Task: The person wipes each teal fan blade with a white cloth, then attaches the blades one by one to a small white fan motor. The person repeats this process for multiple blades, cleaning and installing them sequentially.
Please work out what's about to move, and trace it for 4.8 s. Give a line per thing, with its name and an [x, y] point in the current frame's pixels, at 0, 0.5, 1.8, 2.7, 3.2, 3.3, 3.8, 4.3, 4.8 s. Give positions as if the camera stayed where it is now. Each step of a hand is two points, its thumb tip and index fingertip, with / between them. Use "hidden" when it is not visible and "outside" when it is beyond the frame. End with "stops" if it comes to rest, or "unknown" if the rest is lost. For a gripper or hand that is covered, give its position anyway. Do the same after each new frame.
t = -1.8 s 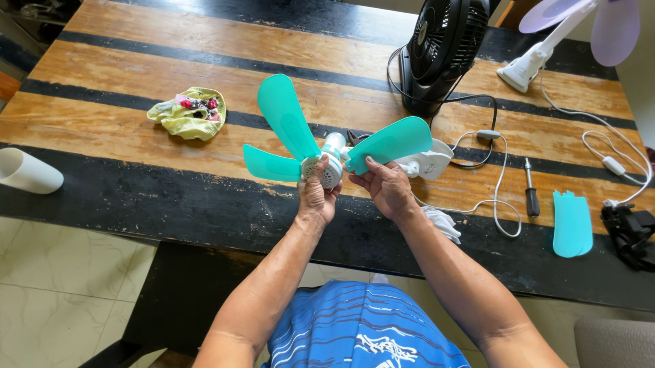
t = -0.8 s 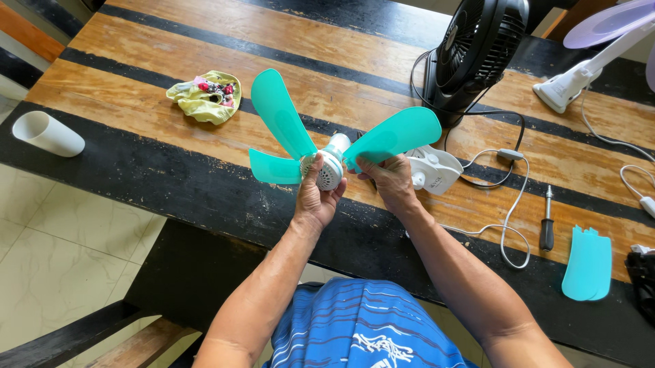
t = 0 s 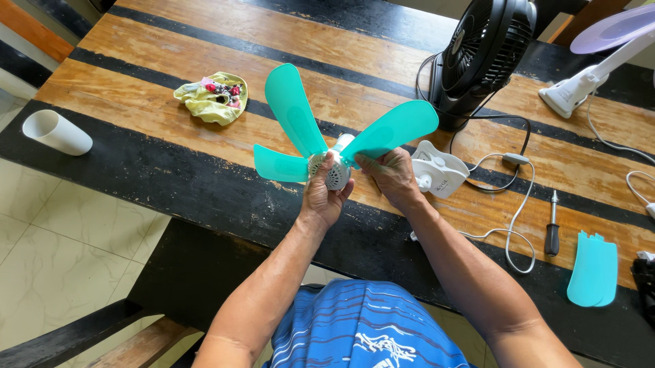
white clip fan with teal blades: [333, 172] [334, 172] [334, 166] [338, 167] [339, 167] [338, 168] [338, 173] [336, 177] [362, 158]
teal fan blade: [394, 129] [392, 128] [402, 132] [402, 126] [404, 125] [403, 126] [399, 132] [382, 129] [424, 111]
left hand: [327, 155]/[331, 156] [330, 156]/[332, 156] [334, 155]/[336, 151] [334, 153]/[341, 152] [336, 154]/[342, 153] [338, 154]/[342, 153] [335, 157]/[342, 157] [326, 162]/[337, 162] [356, 155]/[361, 156]
right hand: [358, 158]/[358, 159] [357, 157]/[357, 159] [359, 158]/[359, 158] [366, 151]/[367, 154] [365, 150]/[367, 155] [365, 152]/[366, 155] [362, 154]/[363, 156] [345, 188]/[356, 169] [410, 175]/[422, 156]

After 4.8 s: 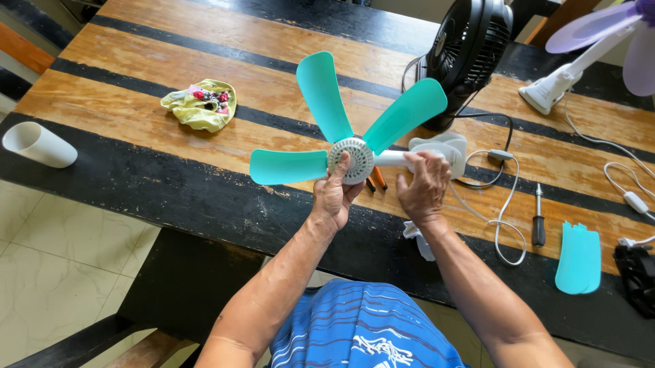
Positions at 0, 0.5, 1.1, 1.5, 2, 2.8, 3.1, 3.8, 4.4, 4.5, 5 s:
white clip fan with teal blades: [350, 160] [381, 139] [403, 132] [398, 143] [354, 181] [346, 196] [345, 196] [357, 198] stops
teal fan blade: [407, 112] [433, 102] [459, 132] [459, 144] [413, 156] [402, 170] [399, 164] [414, 164] stops
left hand: [344, 157]/[349, 159] [379, 139]/[374, 143] [407, 123]/[385, 134] [393, 133]/[387, 147] [338, 176]/[344, 177] [333, 186]/[342, 190] [333, 187]/[344, 191] [346, 192]/[354, 200] [373, 224]/[372, 229] [384, 233]/[382, 232] [441, 240]/[437, 236]
right hand: [397, 175]/[408, 155] [422, 165]/[429, 143] [433, 168]/[434, 150] [439, 163]/[439, 148] [429, 160]/[436, 145] [429, 157]/[436, 138] [428, 169]/[457, 139] [402, 206]/[414, 184] [401, 218]/[410, 200] [404, 219]/[412, 201] [466, 236]/[476, 222]

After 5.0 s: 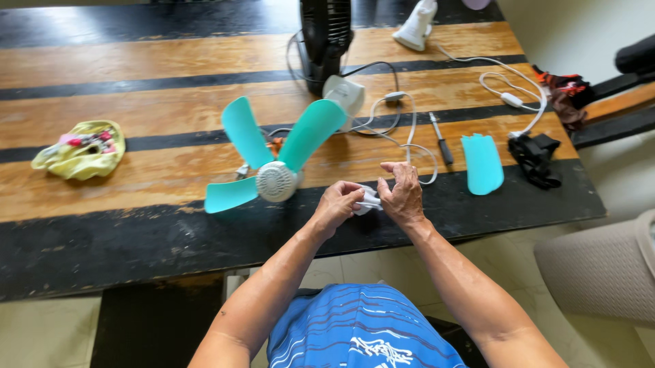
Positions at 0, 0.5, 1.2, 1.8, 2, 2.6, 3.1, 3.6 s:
teal fan blade: [479, 164] [479, 164] [483, 160] [433, 161] [395, 171] [325, 212] [346, 201] [355, 196]
white cloth: [366, 200] [366, 200] [366, 200] [366, 200] [366, 200] [352, 192] [357, 192] [368, 207]
left hand: [364, 191]/[362, 190] [435, 177]/[426, 169] [457, 182]/[445, 173] [448, 174]/[436, 170] [412, 173]/[409, 174] [324, 198]/[339, 202] [336, 184]/[358, 184] [347, 184]/[371, 183]
right hand: [381, 180]/[386, 165] [467, 177]/[488, 162] [485, 174]/[499, 168] [440, 181]/[441, 178] [411, 189]/[405, 181] [354, 198]/[354, 186] [357, 206]/[358, 186] [362, 202]/[366, 188]

